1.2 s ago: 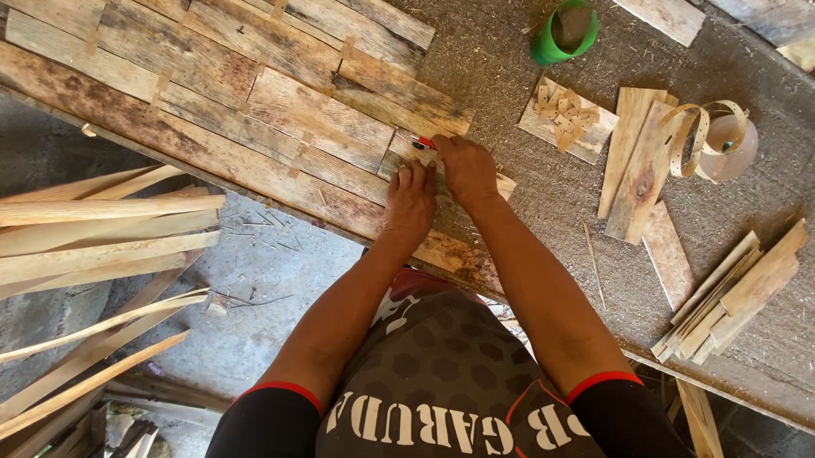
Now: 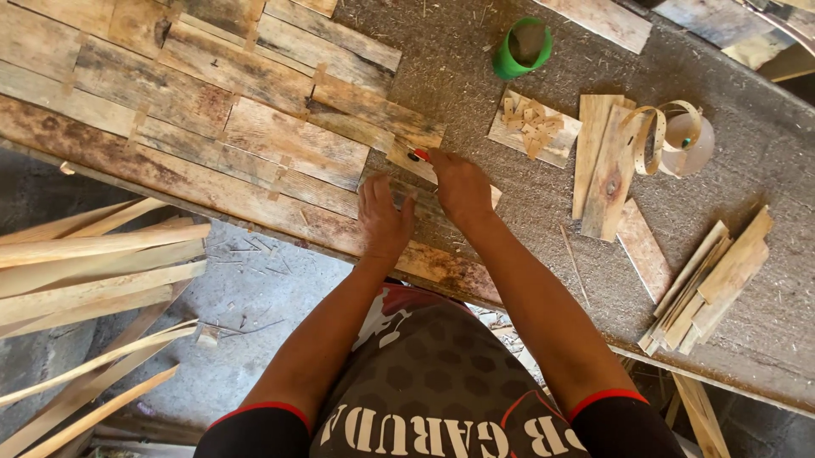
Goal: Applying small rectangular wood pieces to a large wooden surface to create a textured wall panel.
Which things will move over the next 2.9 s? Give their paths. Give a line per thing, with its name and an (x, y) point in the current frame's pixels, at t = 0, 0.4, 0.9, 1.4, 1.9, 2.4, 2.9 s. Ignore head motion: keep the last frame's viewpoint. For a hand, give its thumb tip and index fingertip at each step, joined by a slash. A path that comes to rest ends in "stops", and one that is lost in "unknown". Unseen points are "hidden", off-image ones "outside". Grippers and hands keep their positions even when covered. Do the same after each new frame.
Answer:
red utility knife: (419, 154) (466, 134) (489, 103) (483, 96) (484, 87) (483, 97) (482, 100)
narrow pale wood strip: (443, 174) (452, 143) (469, 145) (471, 142) stops
left hand: (413, 197)/(393, 175) (465, 169)/(465, 156) (461, 143)/(452, 127) (467, 179)/(466, 130) (465, 196)/(466, 132) stops
right hand: (442, 174)/(431, 153) (472, 160)/(476, 132) (492, 131)/(492, 98) (482, 127)/(485, 93) (489, 131)/(490, 93) (490, 134)/(490, 92) (487, 137)/(489, 104)

